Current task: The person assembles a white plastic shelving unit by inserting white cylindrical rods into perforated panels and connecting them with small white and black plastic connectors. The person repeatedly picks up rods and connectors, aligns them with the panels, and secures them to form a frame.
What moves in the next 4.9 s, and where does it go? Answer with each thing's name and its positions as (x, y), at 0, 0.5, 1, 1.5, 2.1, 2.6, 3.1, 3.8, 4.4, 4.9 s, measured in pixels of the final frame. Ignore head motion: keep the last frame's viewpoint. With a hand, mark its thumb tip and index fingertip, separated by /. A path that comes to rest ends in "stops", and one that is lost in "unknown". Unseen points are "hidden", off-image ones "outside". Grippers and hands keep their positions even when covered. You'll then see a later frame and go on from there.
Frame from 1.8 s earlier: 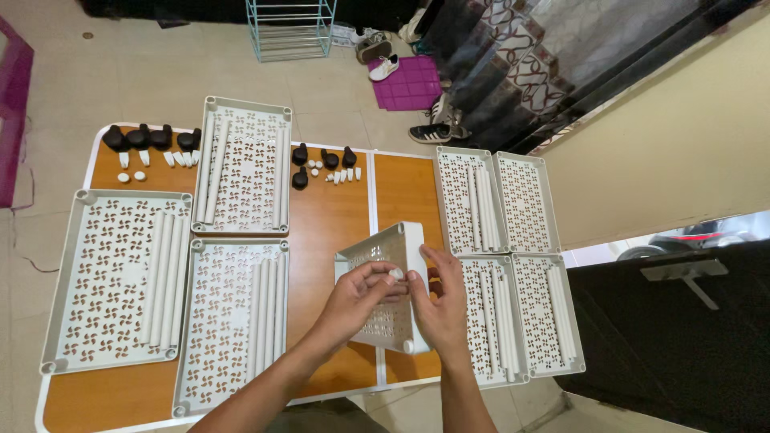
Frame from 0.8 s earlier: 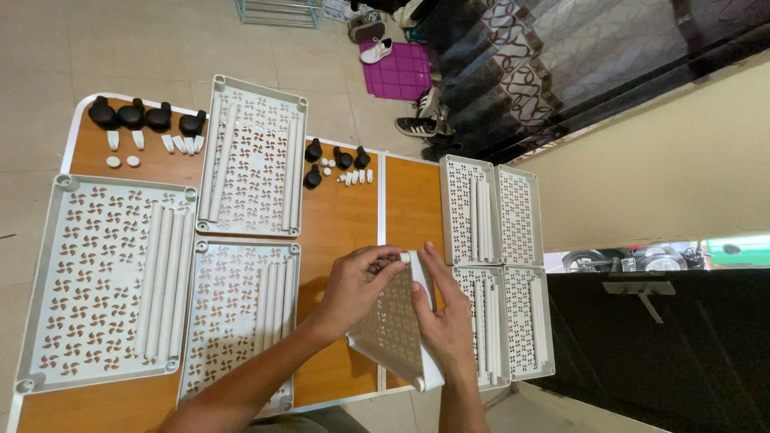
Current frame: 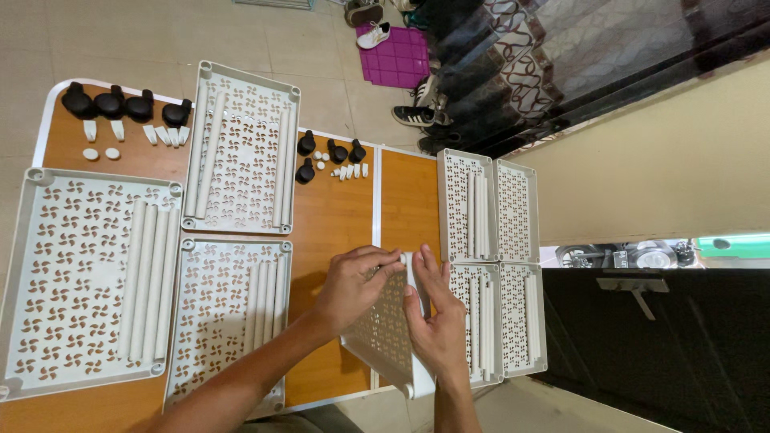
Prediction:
white perforated shelf tray: (391, 325) (392, 325) (388, 326) (400, 311) (378, 284) (376, 280) (369, 279) stops
small white round cap: (403, 257) (406, 256) (419, 284) (439, 354) hidden hidden hidden hidden hidden hidden
left hand: (397, 268)/(402, 256) (401, 268)/(400, 253) (419, 292)/(416, 283) (439, 366)/(433, 351) (401, 377)/(398, 369) (399, 378)/(393, 351) (381, 375)/(371, 344) (196, 275)/(191, 260) (120, 181)/(122, 166) (122, 171)/(126, 165)
right hand: (409, 288)/(413, 255) (409, 286)/(416, 254) (421, 313)/(435, 280) (427, 372)/(444, 338) (401, 378)/(407, 347) (399, 379)/(402, 343) (381, 377)/(390, 340) (225, 282)/(226, 267) (150, 183)/(146, 172) (144, 174)/(139, 165)

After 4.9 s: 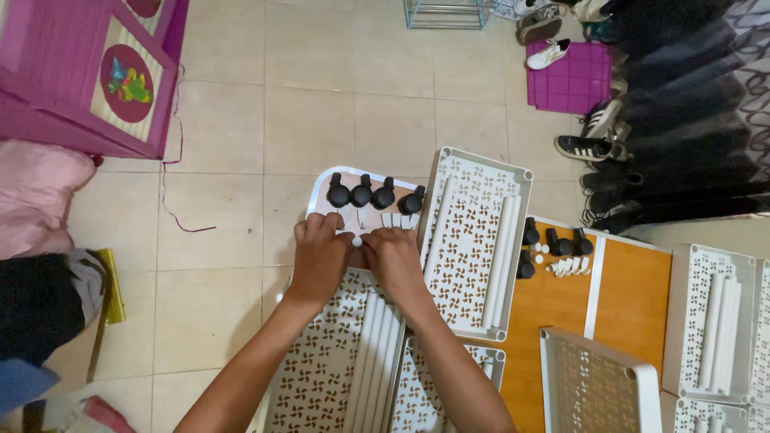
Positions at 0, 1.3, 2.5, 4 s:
white perforated shelf tray: (598, 391) (598, 391) (598, 391) outside
small white round cap: (356, 241) outside outside (614, 349)
left hand: (351, 247)/(353, 240) outside/(551, 413) outside (606, 357)/(602, 339)
right hand: (365, 248)/(362, 238) outside outside (616, 384)/(622, 347)

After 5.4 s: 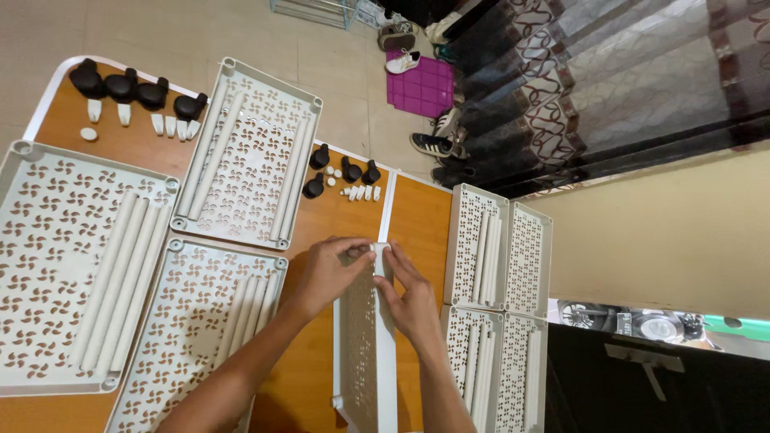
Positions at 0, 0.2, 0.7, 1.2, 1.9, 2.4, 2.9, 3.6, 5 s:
white perforated shelf tray: (365, 343) (363, 351) (383, 360) (407, 375) (405, 340) (413, 341) (391, 320) (394, 334) (387, 284)
left hand: (372, 257)/(368, 241) (378, 254)/(374, 245) (411, 299)/(411, 280) (433, 373)/(437, 356) (403, 405)/(407, 390) (398, 419)/(405, 394) (411, 319)/(408, 295) (423, 318)/(427, 295) (375, 384)/(378, 366)
right hand: (375, 282)/(387, 250) (375, 286)/(388, 252) (401, 326)/(430, 294) (413, 371)/(450, 359) (397, 392)/(428, 393) (391, 408)/(436, 390) (429, 351)/(449, 314) (427, 330)/(462, 289) (385, 378)/(395, 365)

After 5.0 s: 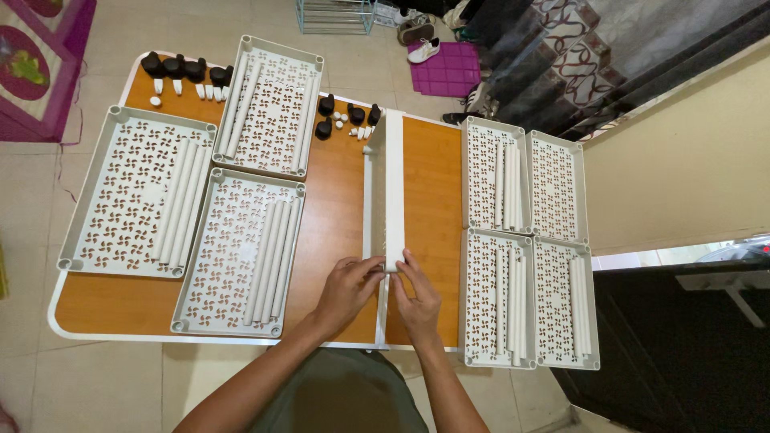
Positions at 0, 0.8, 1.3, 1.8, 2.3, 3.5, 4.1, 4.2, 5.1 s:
white perforated shelf tray: (385, 196) (367, 196) (367, 196) (367, 196) (367, 196) (367, 196) (367, 196) (367, 196) (372, 188)
small white round cap: (155, 101) (155, 101) (155, 101) (155, 101) (163, 127) (202, 176) (301, 233) (318, 239) (369, 259)
left hand: (382, 276)/(382, 260) (354, 285)/(355, 257) (226, 212)/(223, 197) (145, 132)/(141, 123) (168, 138)/(168, 136) (205, 187)/(202, 178) (304, 243)/(299, 231) (318, 248)/(315, 238) (366, 266)/(368, 254)
right hand: (395, 277)/(400, 262) (385, 272)/(392, 253) (268, 214)/(271, 195) (178, 137)/(185, 130) (170, 131)/(172, 129) (216, 185)/(214, 176) (314, 251)/(309, 237) (329, 258)/(325, 244) (385, 272)/(384, 251)

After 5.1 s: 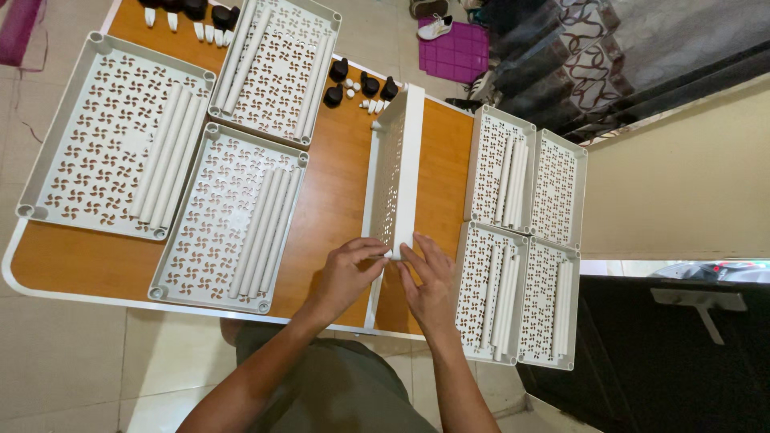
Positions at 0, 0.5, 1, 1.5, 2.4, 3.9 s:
white perforated shelf tray: (396, 176) (398, 174) (398, 177) (399, 176) (394, 182) (383, 231)
left hand: (384, 260)/(386, 247) (385, 262)/(387, 252) (385, 261)/(385, 250) (386, 263)/(387, 255) (392, 269)/(393, 256) (354, 319)/(361, 304)
right hand: (401, 266)/(404, 246) (403, 265)/(403, 248) (403, 266)/(406, 249) (404, 269)/(405, 250) (403, 275)/(407, 256) (397, 293)/(373, 276)

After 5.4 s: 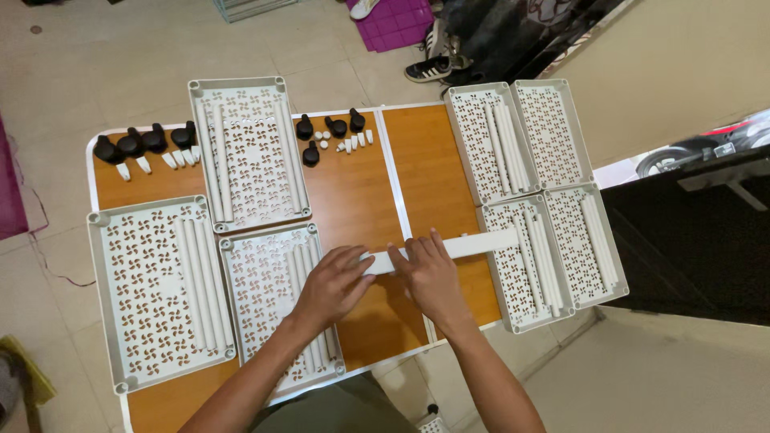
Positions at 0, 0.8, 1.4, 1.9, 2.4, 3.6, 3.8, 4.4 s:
white perforated shelf tray: (436, 251) (460, 245) (454, 233) (445, 220) stops
white cylindrical rod: (300, 310) (300, 310) (300, 310) (300, 310) (300, 310) (291, 288) (291, 287) (345, 309)
left hand: (368, 280)/(370, 261) (377, 247)/(406, 222) (402, 221)/(424, 196) (411, 245)/(417, 217) (301, 296)/(296, 284) (293, 287)/(288, 283) (297, 296)/(289, 295) (351, 322)/(338, 301)
right hand: (406, 270)/(391, 245) (462, 257)/(447, 232) (459, 246)/(461, 220) (450, 261)/(451, 233) (346, 287)/(335, 273) (299, 275)/(276, 259) (305, 272)/(276, 258) (364, 306)/(343, 294)

